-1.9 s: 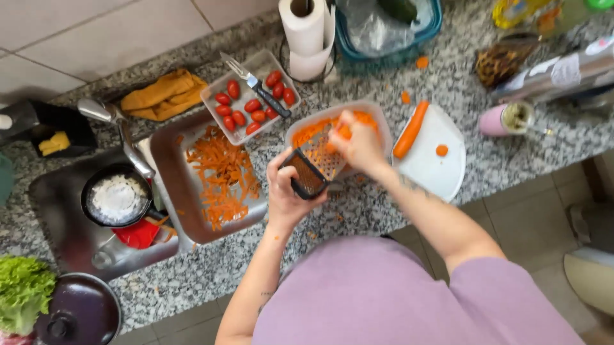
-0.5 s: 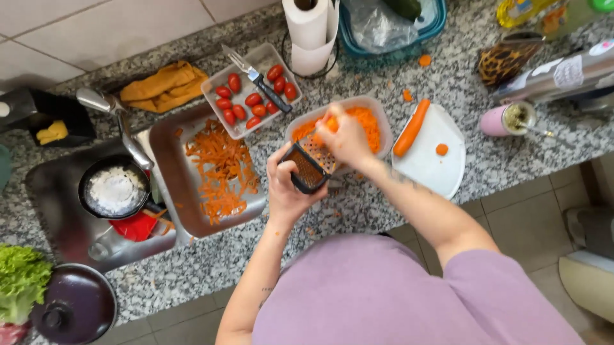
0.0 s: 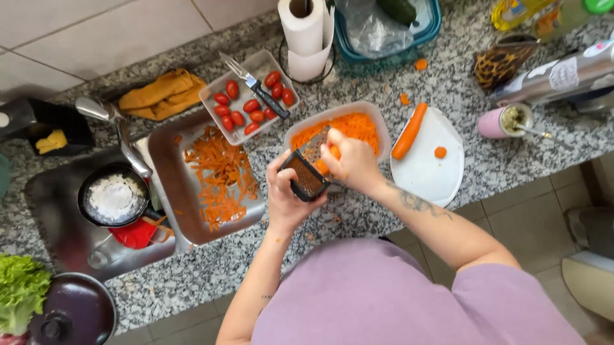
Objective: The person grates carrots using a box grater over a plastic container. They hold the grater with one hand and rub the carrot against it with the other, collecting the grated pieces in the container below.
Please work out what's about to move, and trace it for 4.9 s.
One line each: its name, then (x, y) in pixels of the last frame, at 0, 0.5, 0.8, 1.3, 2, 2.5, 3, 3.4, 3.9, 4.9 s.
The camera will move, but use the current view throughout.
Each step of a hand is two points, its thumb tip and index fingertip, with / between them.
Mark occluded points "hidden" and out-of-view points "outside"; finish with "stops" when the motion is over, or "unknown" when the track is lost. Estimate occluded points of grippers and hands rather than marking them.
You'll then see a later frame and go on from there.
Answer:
short carrot piece: (328, 158) (332, 149) (325, 152) (339, 135) (316, 145) (330, 138) (332, 133) hidden hidden hidden
right hand: (324, 145)/(334, 144) (326, 142)/(336, 136) (320, 143)/(329, 135) (325, 136)/(334, 128) (307, 143)/(316, 132) (321, 139)/(329, 131) (329, 144)/(333, 138) (327, 147)/(333, 141) (329, 141)/(336, 136) (329, 137)/(342, 148)

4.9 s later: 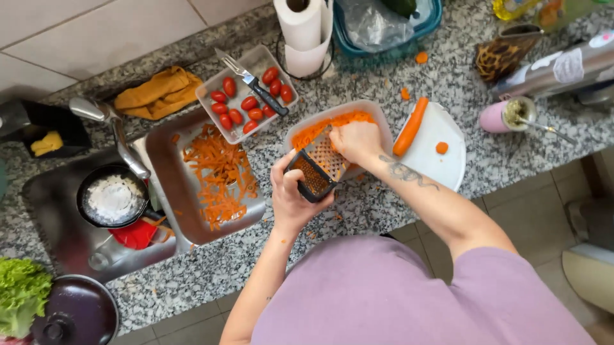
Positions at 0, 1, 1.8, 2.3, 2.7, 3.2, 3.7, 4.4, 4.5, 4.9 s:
right hand: (328, 130)/(342, 142) (321, 138)/(335, 149) (316, 145)/(330, 149) (329, 136)/(344, 147) (325, 138)/(338, 151) (323, 141)/(335, 150) (338, 155)/(336, 144) (328, 151)/(341, 154) (334, 145)/(345, 148) (320, 146)/(335, 150)

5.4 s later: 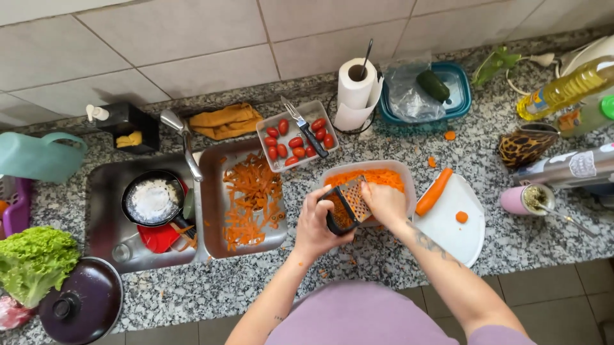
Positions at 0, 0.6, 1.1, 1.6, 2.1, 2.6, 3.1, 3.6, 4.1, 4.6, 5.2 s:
short carrot piece: hidden hidden hidden hidden hidden hidden (350, 205) (356, 215) (383, 202) (408, 191) (443, 175)
right hand: (357, 186)/(367, 197) (355, 185)/(364, 196) (356, 186)/(367, 197) (356, 187)/(367, 197) (349, 189)/(361, 198) (352, 195)/(363, 210) (350, 198)/(359, 207) (355, 210)/(358, 206) (382, 200)/(385, 192) (417, 187)/(421, 177) (386, 198)/(375, 183)

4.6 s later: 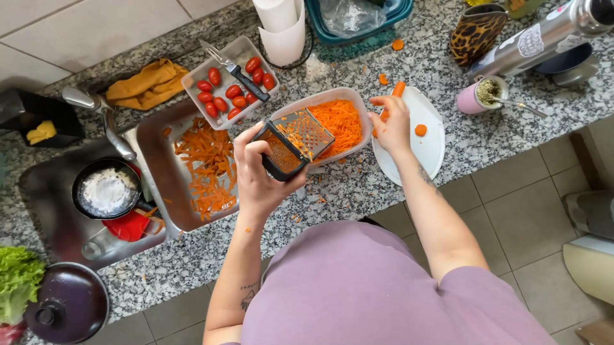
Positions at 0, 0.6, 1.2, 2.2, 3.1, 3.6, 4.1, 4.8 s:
metal box grater with black handle: (296, 143) (290, 139) (297, 133) (297, 132) (309, 122) (317, 93) (299, 87) (277, 84)
short carrot piece: (358, 115) (384, 90) stops
left hand: (305, 166)/(268, 155) (305, 163)/(266, 160) (314, 151)/(277, 141) (315, 155)/(282, 135) (329, 162)/(284, 106) (305, 109)/(294, 96) (285, 86)/(292, 107) (272, 88)/(267, 100)
right hand: (370, 112)/(372, 101) (335, 131)/(321, 118) (304, 127)/(287, 112) (333, 134)/(307, 103) (311, 161)/(329, 105) (357, 88)/(361, 55) (320, 130)/(317, 129) (336, 145)/(322, 134)

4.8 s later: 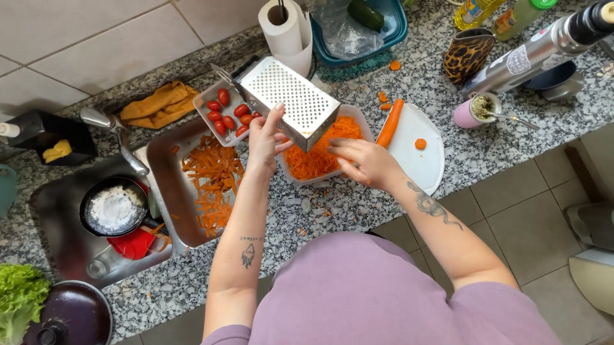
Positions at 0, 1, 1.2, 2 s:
metal box grater with black handle: (286, 100) (253, 96) (233, 108) (238, 113)
left hand: (282, 103)/(275, 115) (270, 120)/(237, 119) (248, 131)/(218, 133) (250, 139)/(224, 139)
right hand: (341, 157)/(327, 146) (312, 165)/(302, 160) (336, 149)/(328, 137) (341, 151)/(336, 138)

